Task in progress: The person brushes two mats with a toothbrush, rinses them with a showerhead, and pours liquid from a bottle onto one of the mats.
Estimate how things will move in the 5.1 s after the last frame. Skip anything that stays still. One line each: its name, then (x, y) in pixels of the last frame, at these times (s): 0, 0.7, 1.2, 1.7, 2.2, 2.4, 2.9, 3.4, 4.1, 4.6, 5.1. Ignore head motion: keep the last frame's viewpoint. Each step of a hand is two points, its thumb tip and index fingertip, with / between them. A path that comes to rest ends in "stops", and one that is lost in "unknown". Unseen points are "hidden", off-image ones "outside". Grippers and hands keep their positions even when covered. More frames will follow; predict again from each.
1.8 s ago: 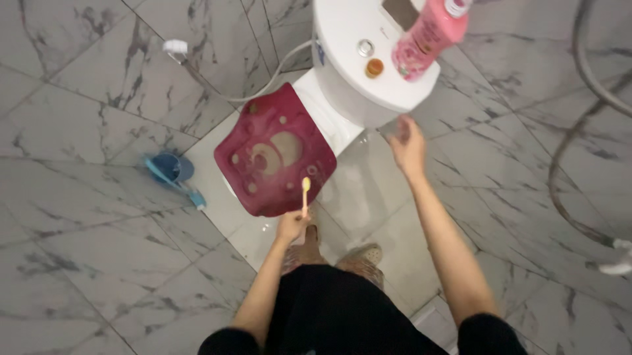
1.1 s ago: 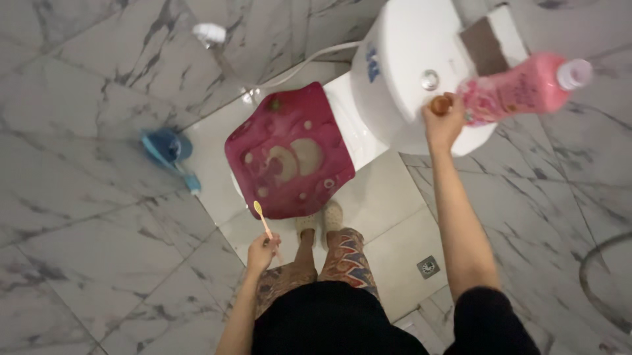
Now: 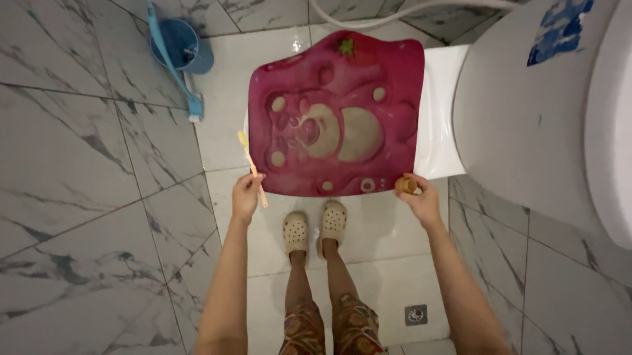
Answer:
peach toothbrush with yellow bristles: (254, 171) (266, 208) (275, 204) (268, 198) (266, 199) (262, 183) (267, 177) (261, 172) (254, 176) stops
gold bottle cap: (407, 185) (420, 210) (413, 204) (411, 188) (358, 115) (344, 100) (329, 90) (330, 82) (320, 83) (320, 81) (315, 81)
pink bear-print mat: (336, 116) (337, 132) (336, 127) (337, 119) stops
left hand: (261, 177)/(263, 176) (272, 214)/(275, 214) (281, 212)/(284, 213) (277, 205)/(281, 205) (269, 205)/(275, 210) (263, 191)/(272, 193) (264, 188)/(274, 187) (260, 186)/(269, 183) (254, 188)/(263, 184) stops
right hand: (397, 192)/(404, 176) (410, 217)/(416, 200) (404, 209)/(413, 196) (398, 196)/(409, 174) (361, 133)/(367, 95) (351, 129)/(350, 80) (338, 113)/(328, 69) (355, 98)/(330, 63) (350, 105)/(323, 64) (348, 103)/(322, 64) (342, 103)/(320, 64)

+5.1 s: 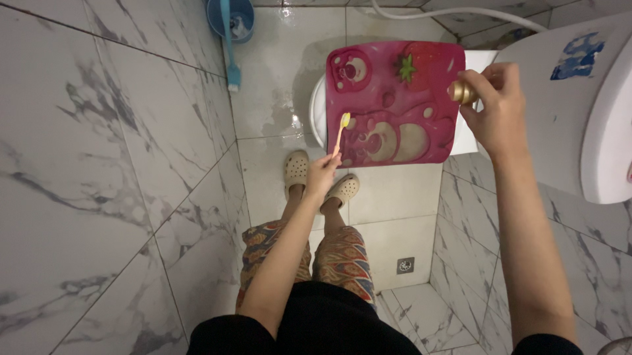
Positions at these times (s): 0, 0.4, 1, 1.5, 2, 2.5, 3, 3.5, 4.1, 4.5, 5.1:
peach toothbrush with yellow bristles: (337, 148) (335, 150) (331, 151) (324, 155) (324, 154) (324, 156) (323, 162) (327, 163) (321, 161) (322, 160) (353, 160)
gold bottle cap: (462, 92) (455, 96) (466, 81) (464, 119) (481, 148) (496, 131) (473, 140) (501, 131) (491, 140) (486, 142) (449, 143)
left hand: (338, 158)/(340, 155) (336, 159)/(338, 156) (332, 160)/(334, 158) (326, 162)/(328, 166) (325, 163)/(327, 165) (325, 163)/(325, 162) (327, 170)/(328, 167) (330, 173)/(331, 169) (326, 171)/(326, 167) (326, 170)/(326, 166) (356, 171)/(358, 168)
right hand: (462, 104)/(463, 80) (452, 110)/(457, 83) (462, 99)/(468, 66) (461, 133)/(469, 105) (473, 158)/(493, 136) (484, 142)/(509, 122) (465, 152)/(490, 133) (491, 139)/(520, 122) (483, 149)/(507, 129) (481, 152)/(505, 130) (443, 156)/(460, 131)

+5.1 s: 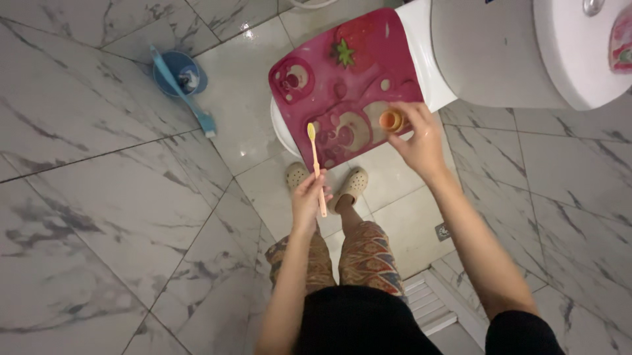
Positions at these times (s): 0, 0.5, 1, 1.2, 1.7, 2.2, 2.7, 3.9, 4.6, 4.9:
peach toothbrush with yellow bristles: (317, 169) (353, 146) (360, 138) (358, 137) (356, 143) (377, 137) (377, 135) (397, 129) (335, 131) (334, 132)
gold bottle cap: (392, 120) (385, 134) (384, 142) (409, 138) (595, 39) (578, 37) (578, 37) hidden hidden hidden
pink bear-print mat: (346, 89) (346, 89) (346, 89) (346, 89) (346, 89) (346, 89) (346, 89) (346, 91) (348, 100) (351, 103)
left hand: (322, 178)/(326, 173) (358, 154)/(366, 152) (364, 146)/(372, 143) (364, 145)/(370, 139) (361, 148)/(365, 142) (380, 144)/(385, 139) (382, 145)/(377, 136) (344, 165)/(330, 161) (307, 167)/(299, 164) (285, 128)/(281, 132)
right hand: (389, 135)/(392, 107) (382, 144)/(387, 121) (386, 152)/(386, 129) (401, 149)/(413, 125) (576, 36)/(619, 28) (568, 36)/outside (387, 162)/(386, 147) (403, 141)/(398, 135) (349, 141)/(343, 135) (354, 135)/(353, 125)

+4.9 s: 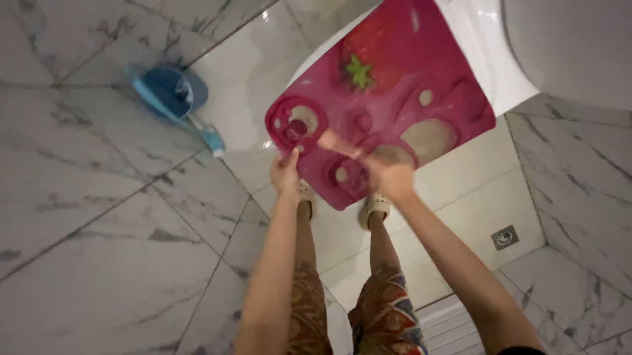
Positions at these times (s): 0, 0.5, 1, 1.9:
peach toothbrush with yellow bristles: (357, 154) (396, 98) (389, 117) (356, 167)
left hand: (295, 149)/(291, 154) (291, 148)/(285, 154) (294, 153)/(287, 153) (298, 167)/(296, 162)
right hand: (385, 157)/(382, 144) (384, 141)/(383, 138) (397, 139)/(395, 130) (367, 175)/(360, 167)

